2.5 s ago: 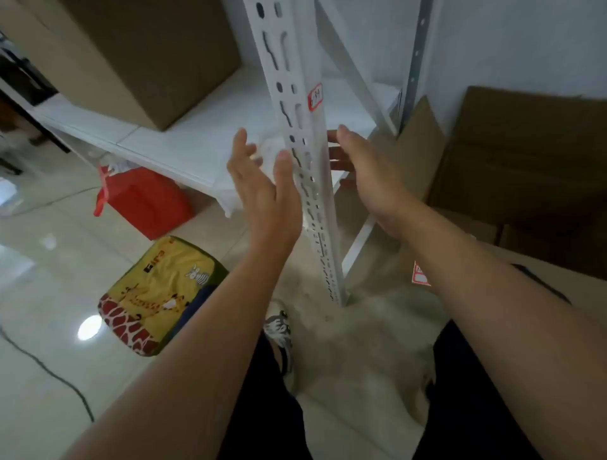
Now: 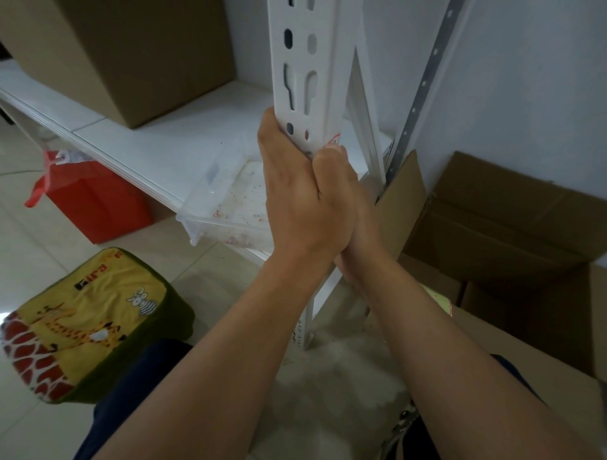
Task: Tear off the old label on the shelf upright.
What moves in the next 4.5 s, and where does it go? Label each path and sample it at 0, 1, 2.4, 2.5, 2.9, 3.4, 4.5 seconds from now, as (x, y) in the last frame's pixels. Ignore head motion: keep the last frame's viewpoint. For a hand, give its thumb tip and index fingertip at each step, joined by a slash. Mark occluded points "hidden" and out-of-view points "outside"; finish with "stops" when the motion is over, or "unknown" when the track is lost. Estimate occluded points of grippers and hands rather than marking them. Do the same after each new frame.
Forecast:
left hand: (324, 143)/(296, 113) (320, 147)/(293, 112) (316, 155)/(309, 158) (314, 156)/(312, 161) (281, 146)/(289, 153) (248, 143)/(279, 154) (239, 207)/(249, 180)
right hand: (317, 177)/(300, 181) (326, 158)/(294, 169) (333, 150)/(291, 160) (333, 148)/(291, 161) (331, 148)/(283, 162) (334, 150)/(286, 161) (335, 184)/(312, 201)

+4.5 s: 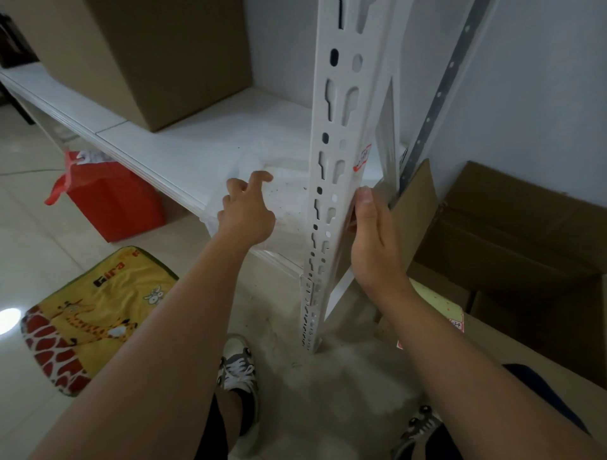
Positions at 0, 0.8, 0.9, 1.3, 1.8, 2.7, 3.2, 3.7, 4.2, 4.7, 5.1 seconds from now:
left hand: (261, 210)/(270, 185) (355, 165)/(317, 120) (356, 164)/(320, 117) (315, 157)/(321, 136) (313, 140)/(345, 155) (310, 135)/(346, 147) (309, 136)/(346, 141) (309, 135)/(346, 145) (308, 134)/(345, 143) stops
right hand: (362, 192)/(337, 206) (347, 199)/(330, 190) (351, 197)/(330, 191) (358, 169)/(370, 152) (365, 168)/(363, 171) (374, 161)/(370, 151) (367, 177)/(366, 165) (363, 183)/(363, 168) (362, 179)/(363, 165) stops

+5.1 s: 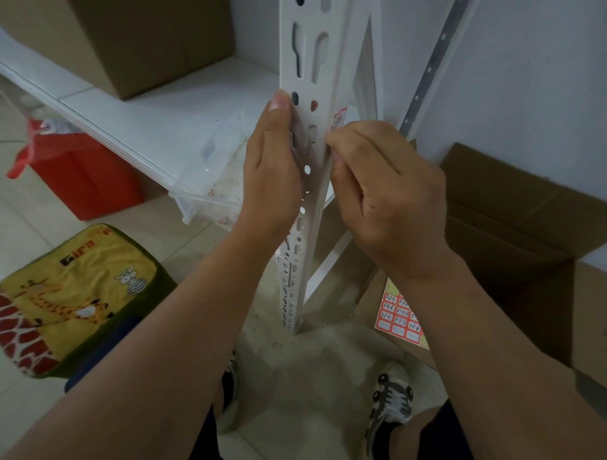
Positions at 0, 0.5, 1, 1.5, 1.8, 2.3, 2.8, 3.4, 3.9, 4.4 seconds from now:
right hand: (336, 146)/(339, 133) (337, 146)/(339, 130) (335, 146)/(339, 134) (341, 145)/(346, 135) (350, 130)/(349, 117) (346, 131)/(344, 118) (349, 132)/(343, 121) (355, 130)/(352, 116) (351, 129)/(346, 120) (351, 134)/(345, 125)

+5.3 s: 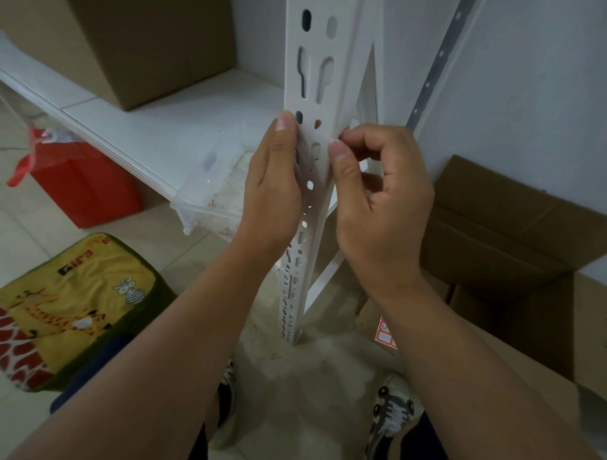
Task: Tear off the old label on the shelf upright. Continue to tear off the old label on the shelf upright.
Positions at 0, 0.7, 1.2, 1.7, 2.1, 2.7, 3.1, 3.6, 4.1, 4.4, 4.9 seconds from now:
left hand: (287, 119)/(326, 130) (293, 125)/(317, 133) (341, 138)/(279, 74) (343, 133)/(293, 77) (314, 148)/(281, 87) (308, 150)/(287, 92) (309, 151)/(285, 94) (313, 149)/(284, 89) (304, 156)/(288, 117) (327, 155)/(329, 142) (274, 127)/(292, 159)
right hand: (345, 142)/(344, 140) (350, 143)/(347, 144) (372, 153)/(359, 143) (361, 156)/(359, 154) (347, 146)/(347, 134) (335, 133)/(341, 145) (342, 144)/(345, 130) (334, 139)/(335, 143) (350, 147)/(341, 155) (352, 157)/(337, 166) (361, 172)/(333, 160)

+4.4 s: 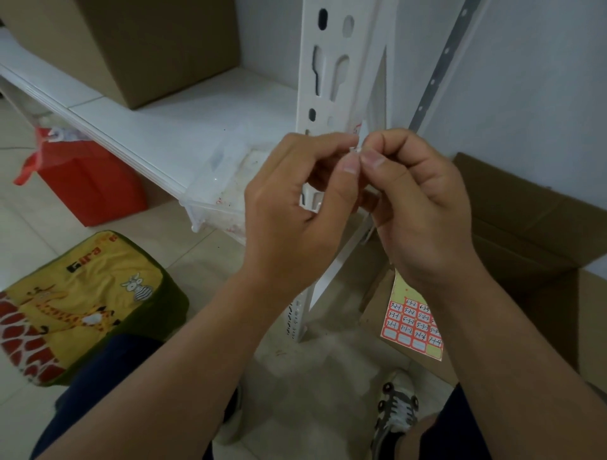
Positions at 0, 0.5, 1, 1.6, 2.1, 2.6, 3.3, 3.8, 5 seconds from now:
left hand: (341, 151)/(341, 139) (289, 124)/(307, 155) (260, 128)/(269, 158) (264, 186)/(254, 197) (270, 138)/(280, 127) (306, 129)/(316, 108) (305, 130)/(318, 124) stops
right hand: (365, 154)/(351, 162) (372, 168)/(346, 157) (377, 168)/(353, 170) (368, 173)/(348, 177) (363, 173)/(345, 176) (356, 153)/(356, 151) (349, 150)/(350, 151) (354, 150)/(350, 156) (345, 161)/(346, 171)

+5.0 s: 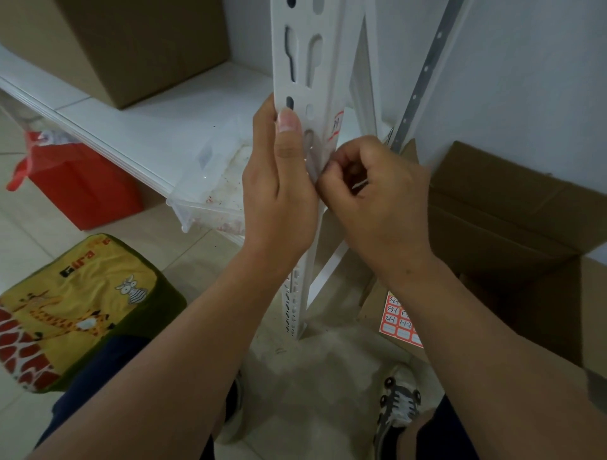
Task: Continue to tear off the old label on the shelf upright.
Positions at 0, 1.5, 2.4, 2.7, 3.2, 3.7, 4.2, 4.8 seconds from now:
red and white old label: (336, 126) (337, 124) (337, 130) (338, 116) stops
left hand: (280, 117)/(299, 117) (308, 138)/(329, 155) (231, 161)/(242, 167) (246, 160)/(243, 192) (271, 150)/(269, 134) (265, 101)/(314, 118) (263, 103)/(307, 119) (265, 107)/(308, 120)
right hand: (329, 152)/(332, 162) (361, 141)/(371, 162) (345, 140)/(346, 120) (345, 132)/(342, 122) (346, 128)/(342, 125) (350, 127)/(341, 132) (346, 133)/(343, 123) (347, 131)/(342, 124)

